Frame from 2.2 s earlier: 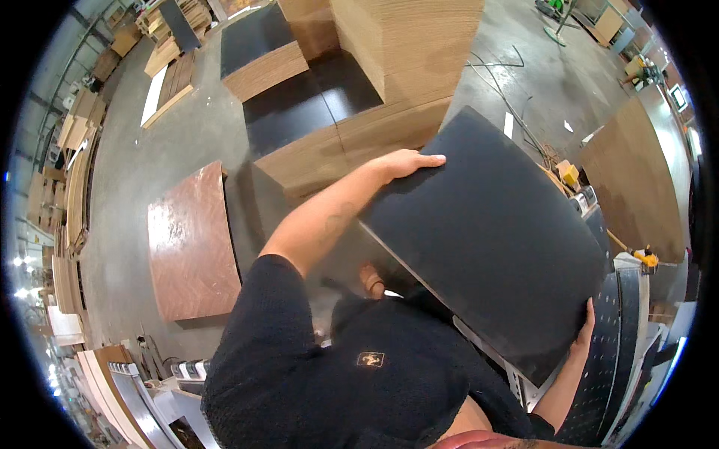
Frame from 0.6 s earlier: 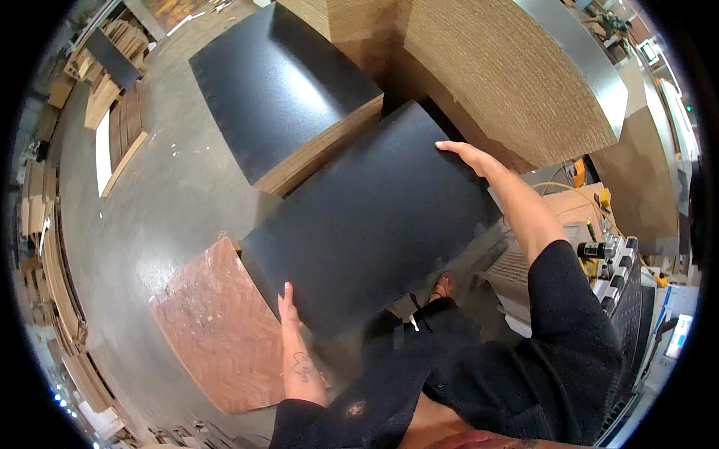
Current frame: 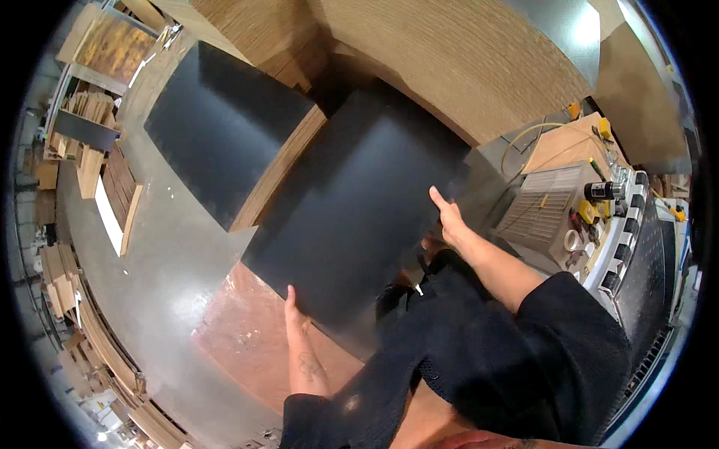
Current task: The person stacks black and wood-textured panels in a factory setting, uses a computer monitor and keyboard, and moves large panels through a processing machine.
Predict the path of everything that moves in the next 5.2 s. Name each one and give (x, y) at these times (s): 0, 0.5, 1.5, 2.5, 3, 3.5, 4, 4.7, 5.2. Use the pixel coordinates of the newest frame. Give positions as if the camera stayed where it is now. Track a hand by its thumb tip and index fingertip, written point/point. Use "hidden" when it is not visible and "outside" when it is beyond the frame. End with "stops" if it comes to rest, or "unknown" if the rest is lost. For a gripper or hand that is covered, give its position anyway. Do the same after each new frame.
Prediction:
bundle of black panels with wood edges: (354, 202) (366, 182) (363, 179) (353, 187) (361, 178) (388, 182) stops
left hand: (288, 286)/(302, 280) (292, 255)/(310, 249) (315, 295)/(337, 289) (318, 299)/(329, 282) (311, 299)/(330, 277) (288, 271)/(277, 263) (503, 113)/(475, 99) (489, 97)/(468, 93) (502, 58)/(470, 72)
right hand: (433, 191)/(436, 196) (451, 160)/(448, 167) (472, 163)/(452, 168) (454, 174)/(435, 171) (473, 165)/(447, 167) (600, 58)/(589, 56) (565, 2)/(557, 6) (569, 3)/(557, 4) (572, 1)/outside

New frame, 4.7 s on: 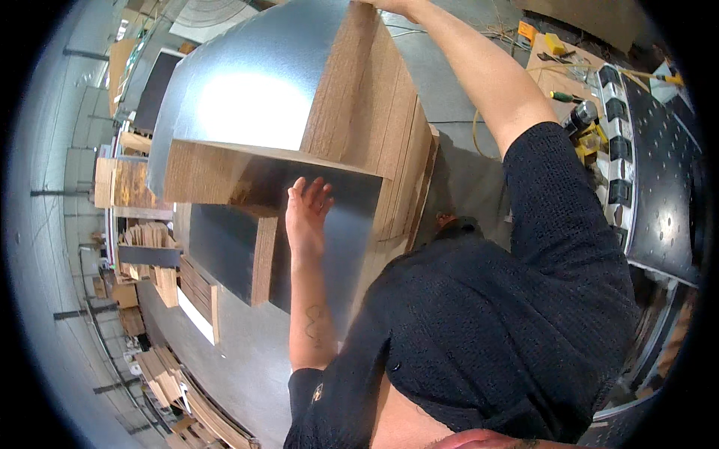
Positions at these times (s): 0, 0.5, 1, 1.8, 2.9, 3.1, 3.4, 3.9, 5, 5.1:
bundle of black panels with wood edges: (258, 84) (258, 84) (255, 76) (253, 82) (299, 128) (340, 118) (340, 123) (357, 138) (334, 275) (335, 273)
left hand: (289, 192)/(303, 179) (259, 179)/(291, 169) (250, 174)/(291, 167) (245, 170)/(278, 162) (358, 237)/(344, 208) (265, 247)/(263, 201) (216, 152)/(220, 157) (217, 179)/(242, 179) (319, 362)/(327, 351) (321, 359)/(330, 348)
right hand: outside/(354, 0) outside/(351, 0) outside/(344, 0) outside (424, 93)/(412, 97) (503, 89)/(481, 88) (561, 97)/(538, 94) (569, 100)/(548, 92) (347, 205)/(356, 212) (347, 203)/(357, 208)

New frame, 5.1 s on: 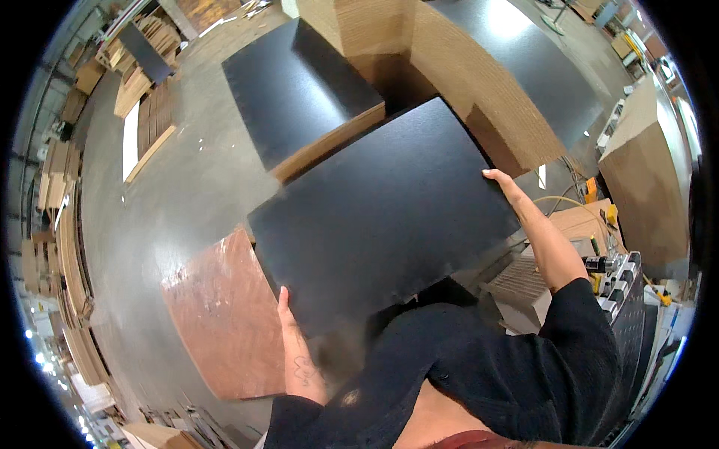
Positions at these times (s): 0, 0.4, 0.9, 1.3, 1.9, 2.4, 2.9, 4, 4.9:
bundle of black panels with wood edges: (382, 213) (378, 214) (393, 186) (394, 180) (390, 179) (385, 179) (385, 179) hidden hidden
bundle of black panels with wood edges: (522, 56) (522, 56) (522, 56) (522, 56) (522, 56) (522, 56) (552, 79) (463, 110) (389, 190)
left hand: (281, 288)/(295, 281) (283, 284)/(299, 274) (298, 246)/(312, 242) (291, 240)/(309, 235) (288, 216)/(306, 212) (268, 212)/(286, 207) (467, 147)/(458, 149) (440, 156)/(438, 160) (288, 246)/(310, 229)
right hand: (486, 174)/(475, 183) (505, 211)/(493, 217) (501, 185)/(475, 184) (502, 174)/(474, 176) (525, 203)/(499, 210) (593, 150)/(582, 154) (578, 96)/(576, 101) (579, 162)/(552, 162) (496, 201)/(469, 200)

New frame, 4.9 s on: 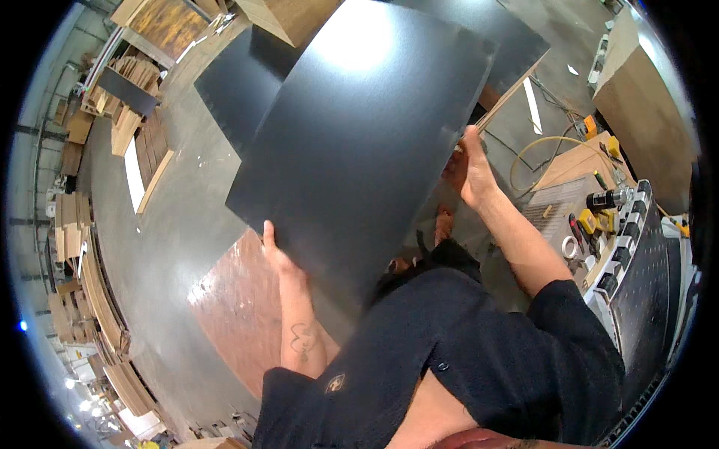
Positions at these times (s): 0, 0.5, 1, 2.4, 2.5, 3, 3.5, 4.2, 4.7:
bundle of black panels with wood edges: (359, 157) (354, 184) (358, 171) (387, 109) (387, 108) (353, 139) (345, 147) (349, 144) (361, 138)
left hand: (266, 222)/(286, 205) (246, 247)/(261, 236) (212, 197)/(236, 188) (223, 147)/(247, 146) (224, 148)/(245, 148) (217, 143)/(221, 144) (272, 101)/(278, 99) (303, 78)/(302, 92) (231, 127)/(243, 132)
right hand: (454, 140)/(434, 148) (416, 223)/(412, 217) (467, 139)/(461, 157) (462, 101)/(465, 123) (467, 104)/(466, 125) (401, 211)/(401, 210) (426, 157)/(434, 171) (419, 159)/(430, 169) (400, 212)/(407, 201)

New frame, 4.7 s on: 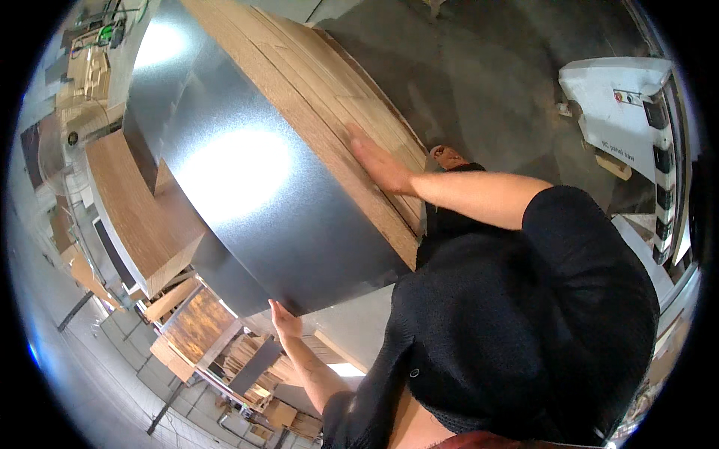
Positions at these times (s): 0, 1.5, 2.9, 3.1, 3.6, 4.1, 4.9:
bundle of black panels with wood edges: (264, 185) (260, 205) stops
bundle of black panels with wood edges: (110, 219) (110, 219) (110, 219) (110, 219) (122, 219) (125, 232) (166, 288)
left hand: (266, 300)/(276, 286) (365, 334)/(370, 322) (229, 319)/(235, 311) (183, 308)/(188, 296) (139, 279)/(147, 263) (138, 280)/(146, 266) (195, 335)/(201, 315)
right hand: (350, 141)/(348, 125) (331, 74)/(326, 76) (547, 166)/(547, 157) (256, 268)/(238, 225) (145, 241)/(151, 225) (157, 278)/(164, 259) (194, 326)/(200, 296)

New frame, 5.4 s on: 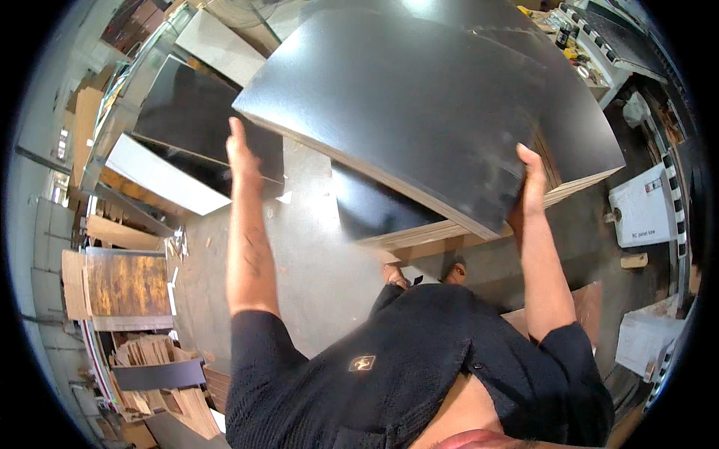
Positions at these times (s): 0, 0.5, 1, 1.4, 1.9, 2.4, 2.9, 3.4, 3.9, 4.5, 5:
bundle of black panels with wood edges: (393, 112) (415, 145) (408, 206) (419, 191) (407, 195) (425, 161) (424, 160) (426, 162) (429, 155) (425, 121) (425, 121)
left hand: (236, 119)/(246, 131) (281, 107)/(290, 115) (272, 232)/(278, 224) (290, 231)/(296, 228) (292, 230)/(297, 229) (324, 201)/(332, 205) (321, 185)/(329, 192) (302, 221)/(323, 238) (304, 224)/(317, 234) (529, 232)/(541, 196) (603, 203)/(615, 182)
right hand: (519, 147)/(498, 142) (539, 234)/(521, 217) (535, 231)/(513, 224) (524, 189)/(510, 195) (541, 250)/(528, 249) (524, 185)/(517, 198) (527, 175)/(520, 187) (504, 182)/(501, 199) (521, 204)/(512, 210) (550, 286)/(546, 287) (597, 313)/(590, 309)

